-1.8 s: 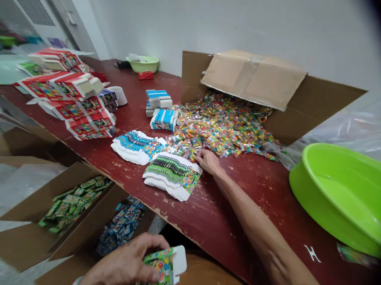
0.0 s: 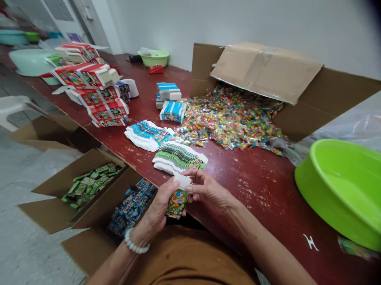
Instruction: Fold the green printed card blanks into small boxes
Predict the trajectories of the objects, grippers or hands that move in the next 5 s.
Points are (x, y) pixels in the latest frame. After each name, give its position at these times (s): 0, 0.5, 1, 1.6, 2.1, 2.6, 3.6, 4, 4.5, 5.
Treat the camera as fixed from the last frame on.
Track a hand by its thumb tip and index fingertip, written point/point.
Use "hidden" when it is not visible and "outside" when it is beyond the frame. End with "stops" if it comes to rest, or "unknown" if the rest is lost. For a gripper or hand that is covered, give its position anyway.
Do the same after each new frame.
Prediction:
green printed card box: (197, 165) (197, 165) (197, 165) (197, 165) (197, 187) (190, 194) (190, 187) (189, 202) (184, 204) (183, 200)
left hand: (181, 180)/(187, 176) (173, 177)/(184, 174) (173, 180)/(183, 173) (99, 149)/(85, 143) (199, 183)/(202, 177) (202, 203)/(199, 209) (188, 187)/(177, 170) (190, 185)/(187, 184) (183, 179)/(191, 182) (181, 175)/(196, 180)
right hand: (184, 189)/(183, 175) (180, 192)/(178, 194) (175, 192)/(174, 196) (196, 166)/(203, 155) (207, 164)/(205, 166) (197, 191)/(200, 192) (193, 175)/(198, 165) (195, 181)/(198, 185) (191, 185)/(190, 188) (189, 182)/(191, 186)

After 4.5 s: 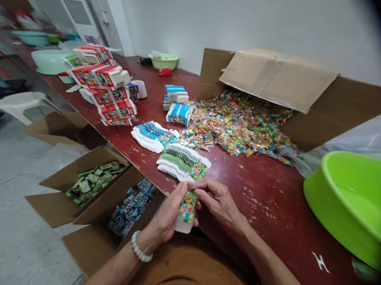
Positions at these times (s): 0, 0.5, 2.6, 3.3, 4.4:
green printed card box: (187, 208) (186, 204) (166, 207) (176, 195) (168, 203)
left hand: (189, 182)/(196, 186) (186, 178)/(201, 184) (163, 213)/(166, 199) (179, 179)/(185, 173) (176, 183)/(180, 173)
right hand: (196, 190)/(195, 192) (194, 187)/(196, 190) (209, 140)/(208, 138) (196, 169)/(191, 168) (174, 198)/(169, 195)

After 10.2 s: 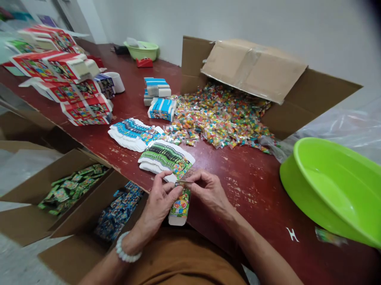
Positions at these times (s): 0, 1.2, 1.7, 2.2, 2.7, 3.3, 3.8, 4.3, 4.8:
green printed card box: (180, 203) (177, 213) (153, 238) (161, 204) (165, 199) (162, 207) (149, 201) hidden hidden
left hand: (182, 186)/(175, 174) (178, 187)/(182, 179) (151, 237)/(155, 224) (165, 199)/(169, 186) (161, 178)/(172, 172) (156, 176)/(176, 175) (149, 180)/(158, 170) (85, 169)/(72, 158) (159, 174)/(157, 158)
right hand: (185, 184)/(187, 183) (179, 190)/(182, 195) (187, 145)/(186, 141) (177, 163)/(179, 161) (177, 181)/(174, 170) (162, 189)/(165, 191) (157, 186)/(156, 188) (180, 163)/(186, 148) (195, 159)/(196, 162)

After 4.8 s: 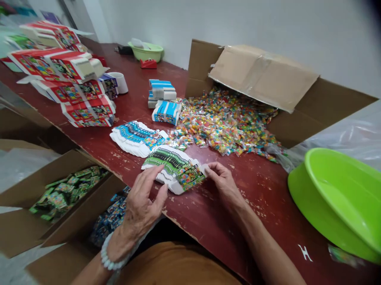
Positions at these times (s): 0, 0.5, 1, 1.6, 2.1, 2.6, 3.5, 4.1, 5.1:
green printed card box: (190, 177) (187, 207) (184, 210) (189, 222) (193, 225) (192, 198) (189, 216) (186, 211) (148, 261)
left hand: (167, 185)/(165, 167) (188, 213)/(197, 222) (195, 221)/(197, 223) (207, 253)/(205, 237) (208, 249)/(200, 243) (197, 206)/(190, 190) (191, 200)/(183, 188) (185, 191)/(195, 213) (146, 268)/(153, 248)
right hand: (205, 168)/(205, 171) (191, 199)/(195, 185) (197, 206)/(200, 207) (192, 218)/(196, 201) (200, 245)/(180, 194) (196, 195)/(190, 193) (197, 193)/(196, 194) (192, 189)/(192, 191) (193, 153)/(195, 155)

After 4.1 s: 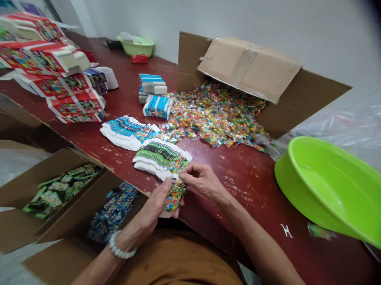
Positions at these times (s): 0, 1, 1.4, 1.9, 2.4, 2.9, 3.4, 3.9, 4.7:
green printed card box: (174, 196) (138, 244) (150, 207) (161, 204) (160, 207) (160, 206) (150, 206) hidden hidden
green printed card box: (177, 164) (177, 164) (177, 164) (177, 164) (177, 164) (177, 164) (177, 164) (177, 164) (170, 199)
small clear candy packet: hidden (182, 144) (194, 165) (169, 190) hidden hidden hidden hidden hidden
left hand: (172, 178)/(183, 199) (137, 249)/(144, 233) (158, 204)/(161, 194) (167, 198)/(170, 186) (165, 187)/(171, 179) (155, 179)/(168, 174) (154, 182)/(160, 172) (76, 161)/(110, 158) (183, 212)/(182, 215)
right hand: (179, 176)/(180, 179) (184, 145)/(186, 147) (193, 158)/(195, 161) (176, 176)/(177, 170) (167, 192)/(164, 181) (162, 190)/(164, 192) (159, 196)/(156, 189) (180, 166)/(189, 156) (177, 193)/(181, 191)

